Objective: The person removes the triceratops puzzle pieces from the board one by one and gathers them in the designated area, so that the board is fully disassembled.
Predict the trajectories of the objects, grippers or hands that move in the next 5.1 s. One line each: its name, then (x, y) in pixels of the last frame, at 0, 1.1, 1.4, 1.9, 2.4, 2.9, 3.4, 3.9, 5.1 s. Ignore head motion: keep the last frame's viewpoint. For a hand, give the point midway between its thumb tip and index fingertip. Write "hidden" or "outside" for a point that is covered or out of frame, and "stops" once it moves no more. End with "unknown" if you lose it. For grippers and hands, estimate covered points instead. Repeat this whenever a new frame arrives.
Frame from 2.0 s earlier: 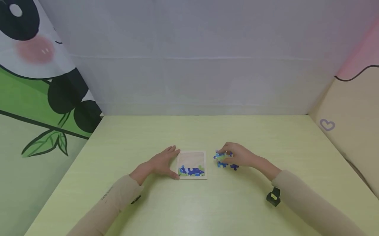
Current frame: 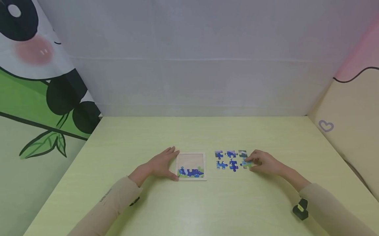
blue and green corner puzzle piece: (182, 172) (182, 172) (182, 172) (181, 173) (181, 173) (182, 173) (181, 173) (188, 170) (222, 179)
right hand: (242, 165) (199, 160) (186, 165) (177, 170) (177, 173) (178, 172) (178, 169) (184, 165) (216, 174)

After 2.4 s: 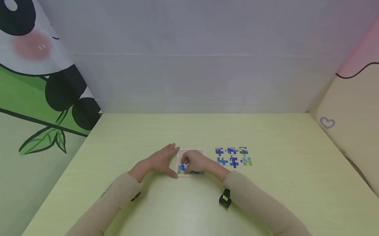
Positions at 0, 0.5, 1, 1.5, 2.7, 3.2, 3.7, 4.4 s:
blue and green corner puzzle piece: (182, 168) (182, 169) (182, 168) (189, 165) (223, 174) stops
right hand: (177, 168) (178, 168) (178, 165) (185, 160) (217, 169) (218, 170) (215, 164) (189, 166)

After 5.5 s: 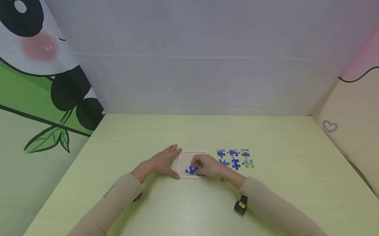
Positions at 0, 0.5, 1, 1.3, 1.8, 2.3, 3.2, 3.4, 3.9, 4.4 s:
dark blue edge puzzle piece: (192, 170) (192, 171) (201, 164) (217, 164) (238, 171) (238, 176) (236, 177) (236, 178) (238, 175) (238, 175)
right hand: (188, 169) (189, 168) (198, 162) (213, 162) (235, 169) (234, 173) (233, 174) (232, 173) (218, 167) (201, 162)

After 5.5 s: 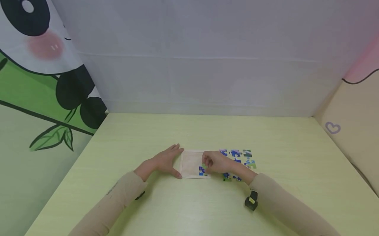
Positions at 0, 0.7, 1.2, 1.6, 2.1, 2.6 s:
blue corner puzzle piece with green leaves: (203, 170) (217, 163) (250, 162) (256, 168) stops
right hand: (199, 168) (213, 160) (246, 158) (250, 163) stops

